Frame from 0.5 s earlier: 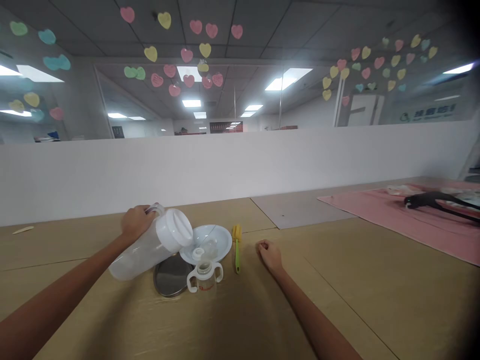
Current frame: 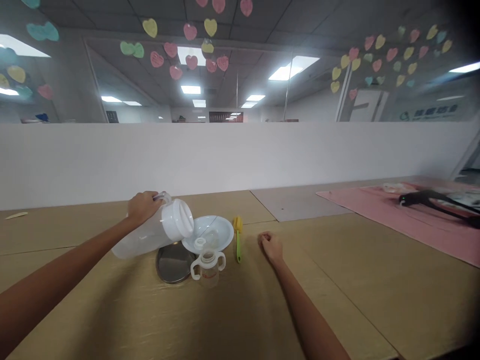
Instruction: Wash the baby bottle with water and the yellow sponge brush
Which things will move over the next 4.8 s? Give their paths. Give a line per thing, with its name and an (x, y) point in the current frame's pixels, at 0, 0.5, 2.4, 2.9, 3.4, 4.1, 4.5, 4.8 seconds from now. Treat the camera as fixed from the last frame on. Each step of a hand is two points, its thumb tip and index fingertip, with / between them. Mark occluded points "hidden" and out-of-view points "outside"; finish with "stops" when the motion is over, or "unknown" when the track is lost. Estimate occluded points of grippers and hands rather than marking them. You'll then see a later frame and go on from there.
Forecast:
translucent plastic pitcher: (155, 229) (168, 235) hidden (123, 251) stops
yellow sponge brush with green handle: (239, 236) (239, 236) (238, 234) (240, 234) (239, 232) (237, 229) (241, 227) (233, 218)
small clear bottle cap: (212, 239) (212, 239) (212, 239) (212, 239) (212, 239) (213, 237) (203, 225) (204, 225)
left hand: (162, 197)/(160, 198) (175, 196)/(170, 204) unknown
right hand: (263, 237)/(259, 237) (261, 237)/(258, 237) (239, 242)/(243, 251) (246, 245)/(246, 247) unknown

